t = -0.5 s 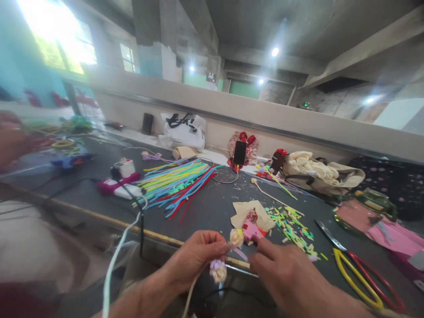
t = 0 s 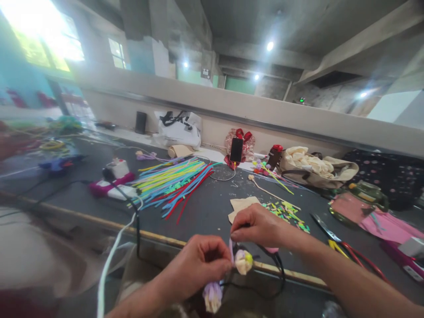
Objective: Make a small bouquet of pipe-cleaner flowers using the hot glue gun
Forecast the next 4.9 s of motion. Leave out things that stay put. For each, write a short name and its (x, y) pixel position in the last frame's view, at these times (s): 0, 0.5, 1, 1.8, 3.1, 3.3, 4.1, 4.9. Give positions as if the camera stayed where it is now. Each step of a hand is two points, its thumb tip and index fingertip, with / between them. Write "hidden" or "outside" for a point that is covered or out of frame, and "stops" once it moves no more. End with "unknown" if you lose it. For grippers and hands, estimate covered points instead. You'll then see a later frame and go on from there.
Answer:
cream and lilac pipe-cleaner flower sprig: (229, 272) (225, 260) (223, 249) (217, 231) (229, 223) (230, 218) (232, 231) (233, 232)
left hand: (231, 267)/(229, 271) (226, 250)/(225, 257) (227, 240)/(222, 246) (219, 221)/(218, 233) (226, 220)/(228, 222) (227, 217)/(229, 217) (229, 226)/(228, 235) (231, 227)/(230, 233)
right hand: (236, 238)/(236, 245) (245, 257)/(244, 262) (238, 255)/(244, 273) (226, 233)/(218, 228) (228, 212)/(231, 219) (229, 212)/(230, 217) (249, 235)/(242, 239) (241, 239)/(243, 254)

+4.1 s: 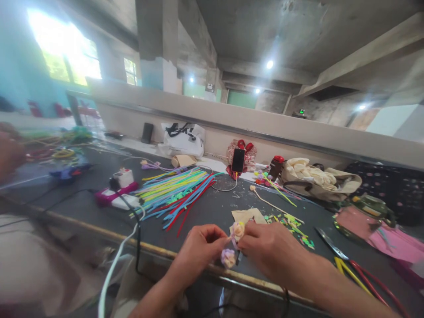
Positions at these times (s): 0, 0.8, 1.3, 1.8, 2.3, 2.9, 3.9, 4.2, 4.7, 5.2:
cream and lilac pipe-cleaner flower sprig: (233, 245) (234, 246) (237, 263) (234, 250) (227, 252) (236, 273) (213, 250) (215, 250) (220, 249) (214, 240)
left hand: (230, 240)/(229, 249) (232, 240)/(230, 247) (232, 261)/(235, 266) (228, 247)/(229, 255) (226, 250)/(225, 256) (233, 270)/(232, 277) (216, 242)/(218, 249) (221, 244)/(221, 255) (223, 244)/(223, 257) (217, 236)/(218, 239)
right hand: (250, 250)/(243, 254) (242, 254)/(244, 270) (237, 240)/(237, 246) (245, 262)/(251, 271) (230, 247)/(235, 259) (238, 251)/(237, 253) (220, 264)/(220, 275) (224, 248)/(224, 247) (223, 245)/(224, 248) (221, 241)/(218, 242)

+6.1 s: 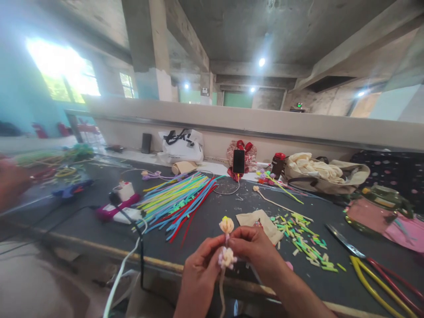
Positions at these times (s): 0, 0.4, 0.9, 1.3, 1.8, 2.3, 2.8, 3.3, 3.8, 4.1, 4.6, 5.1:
cream and lilac pipe-cleaner flower sprig: (227, 245) (228, 252) (230, 260) (228, 259) (235, 250) (235, 233) (228, 229) (231, 240) (226, 254) (227, 259) (228, 257) (233, 257)
left hand: (228, 248)/(229, 239) (229, 250)/(230, 242) (229, 255)/(230, 259) (230, 254)/(228, 257) (238, 244)/(232, 247) (236, 226)/(232, 228) (232, 231)/(228, 229) (240, 243)/(235, 233) (235, 256)/(233, 250) (237, 257)/(236, 255) (239, 260)/(235, 259) (244, 258)/(242, 250)
right hand: (227, 242)/(231, 251) (230, 250)/(230, 255) (230, 255)/(232, 259) (229, 255)/(231, 258) (251, 235)/(246, 240) (248, 244)/(247, 249) (234, 273)/(231, 260) (232, 264)/(222, 279) (235, 265)/(233, 271) (241, 258)/(238, 264) (247, 257)/(244, 265) (245, 260)/(244, 268)

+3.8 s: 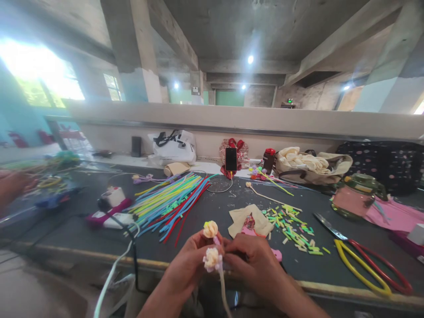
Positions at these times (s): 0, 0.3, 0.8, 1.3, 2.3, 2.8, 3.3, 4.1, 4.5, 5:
cream and lilac pipe-cleaner flower sprig: (215, 248) (216, 253) (217, 251) (221, 250) (236, 255) (222, 221) (216, 241) (216, 257) (225, 261) (233, 242)
left hand: (222, 250)/(221, 244) (224, 250)/(224, 248) (227, 253)/(223, 252) (231, 250)/(230, 244) (240, 255)/(232, 254) (227, 224)/(220, 225) (225, 241)/(221, 240) (226, 253)/(221, 263) (235, 268)/(228, 267) (234, 243)/(228, 253)
right hand: (224, 257)/(223, 264) (229, 251)/(228, 256) (234, 249)/(233, 257) (233, 252)/(232, 260) (255, 240)/(250, 248) (238, 258)/(229, 262) (242, 255)/(242, 262) (239, 256)/(237, 264) (238, 253)/(232, 262) (246, 237)/(248, 242)

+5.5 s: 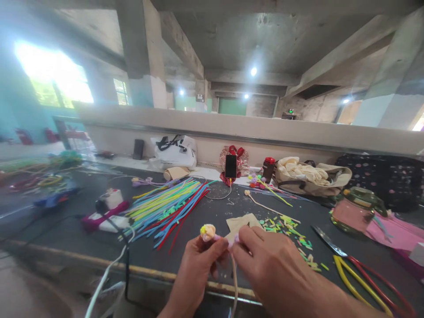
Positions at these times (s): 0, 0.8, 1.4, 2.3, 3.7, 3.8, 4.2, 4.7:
cream and lilac pipe-cleaner flower sprig: (223, 241) (220, 246) (213, 252) (221, 247) (223, 245) (223, 244) (223, 247) (230, 242)
left hand: (227, 239)/(225, 251) (229, 243)/(226, 249) (223, 251)/(219, 257) (229, 246)/(222, 260) (221, 244)/(223, 250) (220, 243)/(222, 251) (220, 240)/(222, 254) (230, 249)/(236, 251)
right hand: (244, 259)/(239, 259) (243, 271)/(241, 279) (224, 280)/(219, 298) (234, 266)/(230, 272) (232, 259)/(234, 270) (232, 259)/(234, 270) (231, 264)/(237, 279) (231, 253)/(236, 266)

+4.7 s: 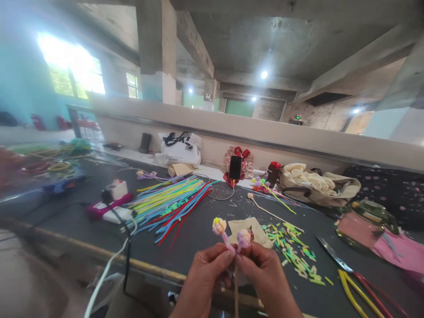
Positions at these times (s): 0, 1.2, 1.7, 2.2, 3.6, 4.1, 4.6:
cream and lilac pipe-cleaner flower sprig: (233, 245) (223, 241) (232, 247) (233, 243) (230, 253) (216, 263) (213, 264)
left hand: (233, 252)/(240, 255) (227, 245)/(226, 253) (230, 248)/(231, 254) (229, 247)/(227, 246) unknown
right hand: (235, 257)/(239, 270) (232, 261)/(230, 271) (234, 256)/(234, 257) (232, 259)/(230, 255) (231, 265)/(233, 271) (216, 274)/(220, 283) (217, 280)/(214, 284)

